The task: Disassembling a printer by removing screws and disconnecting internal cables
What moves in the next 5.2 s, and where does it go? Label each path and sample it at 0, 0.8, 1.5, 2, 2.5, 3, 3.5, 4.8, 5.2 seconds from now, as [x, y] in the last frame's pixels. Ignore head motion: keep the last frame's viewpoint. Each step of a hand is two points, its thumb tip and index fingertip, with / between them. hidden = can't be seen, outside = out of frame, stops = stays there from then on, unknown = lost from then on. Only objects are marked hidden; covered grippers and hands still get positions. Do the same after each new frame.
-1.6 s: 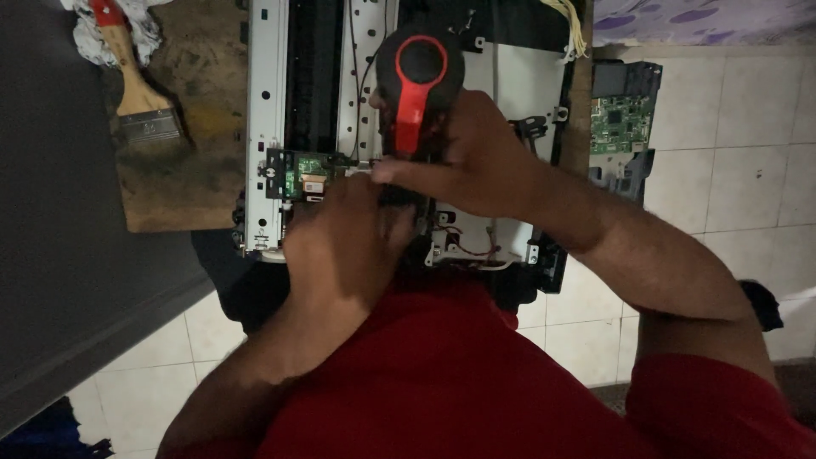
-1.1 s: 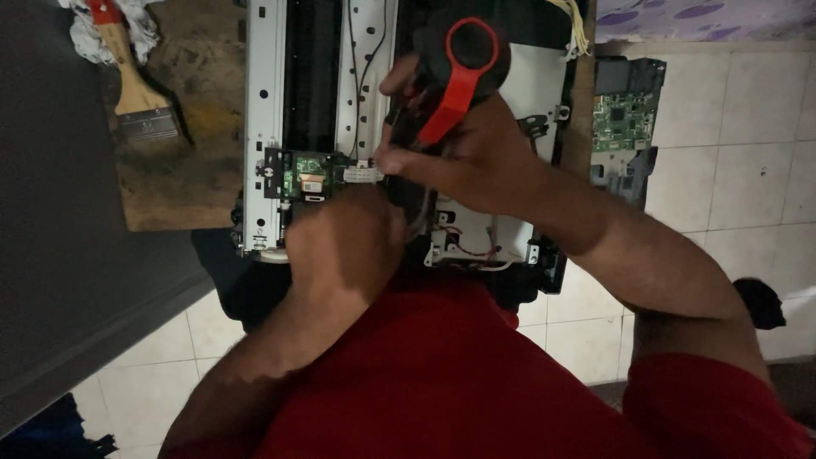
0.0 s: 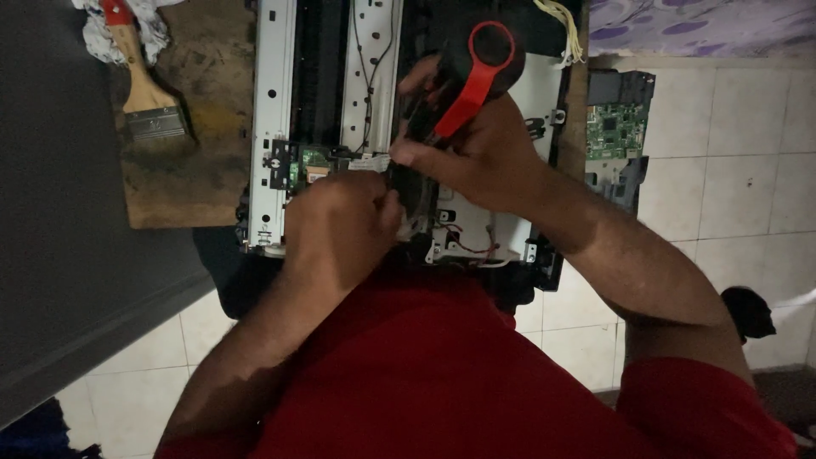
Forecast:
black and red multi-bit screwdriver: [451, 99] [533, 228] [492, 219] stops
left hand: [392, 196]/[380, 206] [392, 192]/[377, 213] [391, 194]/[379, 217] [392, 197]/[377, 207] [389, 200]/[381, 210] [398, 203]/[374, 214] [391, 193]/[375, 219] [377, 200]/[375, 205] [367, 202]/[372, 203]
right hand: [393, 146]/[402, 93] [543, 257]/[553, 215] [524, 259]/[508, 185] [398, 166]/[406, 169] [407, 156]/[396, 164] [383, 162]/[408, 159] [391, 172]/[400, 159] [359, 146]/[388, 160] [358, 154]/[389, 170]

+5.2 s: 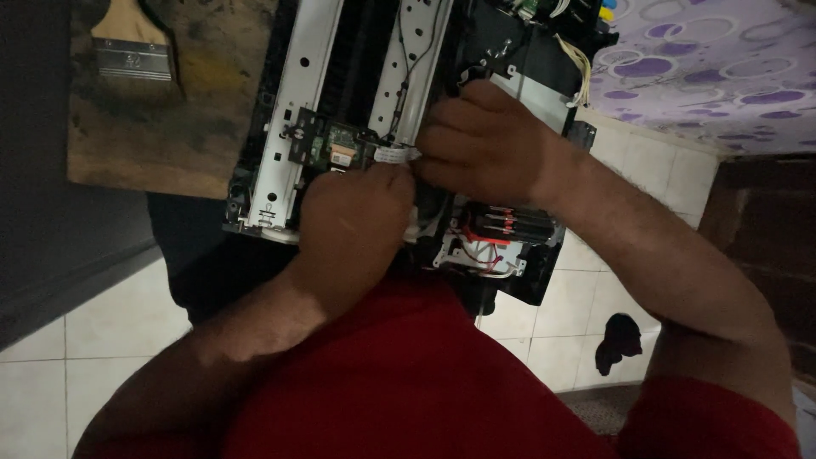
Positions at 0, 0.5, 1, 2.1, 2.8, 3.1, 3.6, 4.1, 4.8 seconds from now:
left hand: [388, 196]/[394, 197] [409, 182]/[389, 201] [386, 191]/[392, 201] [414, 206]/[396, 201] [304, 183]/[313, 120] [326, 188]/[331, 147] [320, 173]/[324, 151] [325, 165]/[322, 151] [326, 176]/[323, 151]
right hand: [418, 146]/[437, 168] [421, 183]/[434, 193] [430, 136]/[440, 166] [419, 177]/[422, 176] [457, 199]/[470, 166] [416, 231]/[402, 169] [376, 219]/[355, 159] [378, 205]/[357, 168] [383, 199]/[356, 162]

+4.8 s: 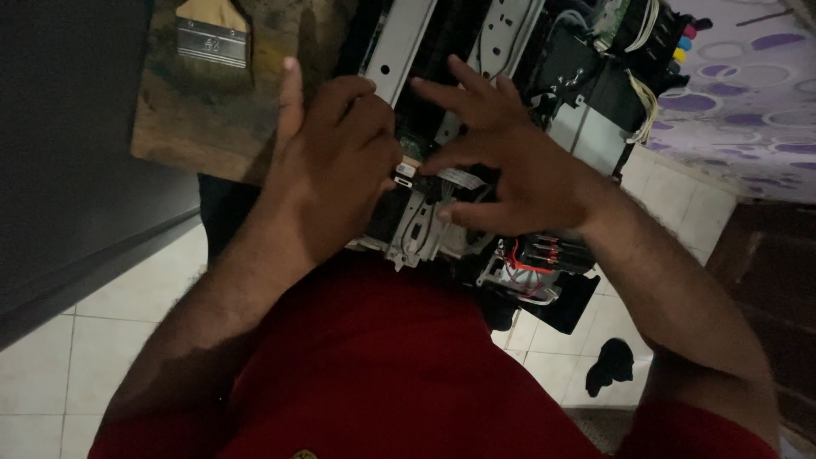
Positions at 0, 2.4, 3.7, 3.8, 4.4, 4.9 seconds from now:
black and red multi-bit screwdriver: [549, 252] [732, 317] outside outside outside [756, 329]
left hand: [384, 183]/[390, 160] [507, 271]/[557, 213] [435, 208]/[455, 169] [416, 189]/[437, 157] [420, 173]/[432, 147] [479, 230]/[514, 201]
right hand: [443, 215]/[422, 175] [687, 323]/[743, 285] outside outside [799, 330]/outside [635, 311]/[740, 280]

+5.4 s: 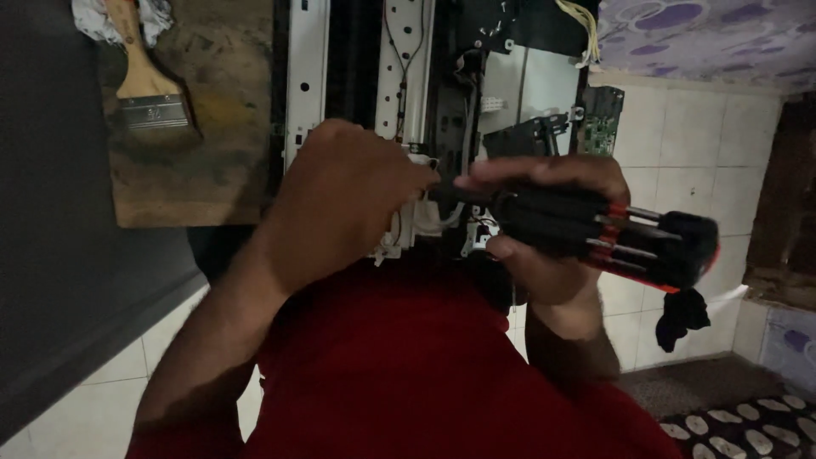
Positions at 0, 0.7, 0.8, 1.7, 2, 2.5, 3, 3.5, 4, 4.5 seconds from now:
black and red multi-bit screwdriver: [576, 227] [518, 210] [509, 208] [494, 169] [455, 243] [467, 222] [484, 202] [512, 203] [778, 268] [781, 252]
left hand: [425, 190]/[439, 188] [398, 183]/[406, 145] [398, 179]/[402, 147] [396, 168]/[399, 148] [398, 166]/[397, 153] [393, 168]/[402, 148] [397, 167]/[404, 142] [426, 163]/[428, 122] [452, 152]/[492, 158] [458, 155]/[504, 144]
right hand: [493, 251]/[543, 177] [447, 211]/[494, 168] [443, 208]/[485, 169] [423, 184]/[452, 136] [414, 212]/[413, 195] [419, 211]/[439, 168] [421, 200]/[437, 157] [437, 190]/[467, 147] [659, 255]/[748, 213] [676, 238]/[754, 199]

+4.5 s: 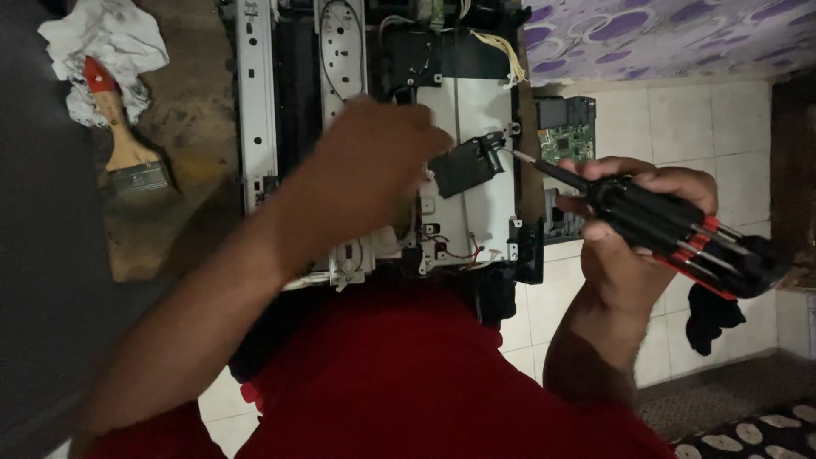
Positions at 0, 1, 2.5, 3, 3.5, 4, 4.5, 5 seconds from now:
black and red multi-bit screwdriver: [663, 229] [494, 259] [112, 145] [169, 153] [185, 149] stops
small green circuit board with white ribbon cable: hidden [317, 201] [317, 201] [303, 200] [297, 198] [300, 199] [293, 200] [292, 196]
left hand: [398, 181]/[439, 165] [322, 225]/[329, 180] [157, 170]/[97, 165] [197, 176]/[129, 152] [214, 198]/[184, 159] [257, 213]/[269, 182] [255, 216]/[273, 181] [263, 222]/[276, 179]
right hand: [583, 229]/[644, 184] [433, 267]/[470, 222] [346, 220]/[331, 190] [325, 219]/[316, 202] [316, 198]/[315, 205] [331, 201]/[323, 208] [321, 196]/[326, 210] [323, 188]/[321, 204]

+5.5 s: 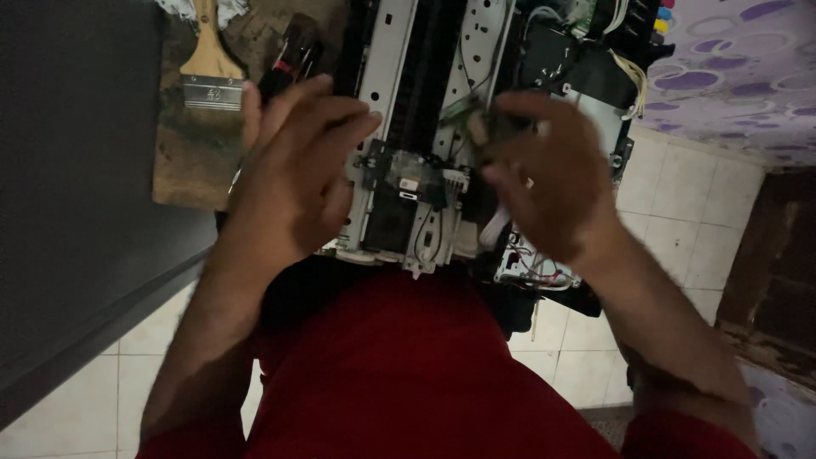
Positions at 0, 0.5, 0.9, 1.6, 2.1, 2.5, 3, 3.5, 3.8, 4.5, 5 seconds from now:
small green circuit board with white ribbon cable: [474, 129] [629, 178] [615, 217] [598, 237] [579, 243] [579, 243] [579, 243] [579, 243] [579, 243] [579, 243] hidden
white connector with grey wires: [455, 177] [455, 177] [455, 177] [455, 177] [455, 177] [455, 177] [455, 177] [454, 191] [450, 210] [443, 261] [463, 272]
left hand: [332, 178]/[374, 125] [358, 172]/[392, 146] [361, 175]/[397, 150] [374, 187]/[403, 158] [372, 188]/[406, 149] [416, 208]/[440, 159] [445, 217]/[454, 156] [439, 220]/[449, 178] [437, 226]/[443, 203] [449, 282]/[440, 271] [425, 286]/[423, 256]
right hand: [485, 172]/[488, 167] [660, 139]/[657, 153] [625, 175]/[627, 191] [599, 214]/[606, 234] [593, 216]/[614, 224] [486, 214]/[493, 172] [472, 206]/[465, 174] [483, 204]/[470, 192] [505, 227]/[502, 186] [477, 287]/[466, 269] [498, 266]/[504, 288]

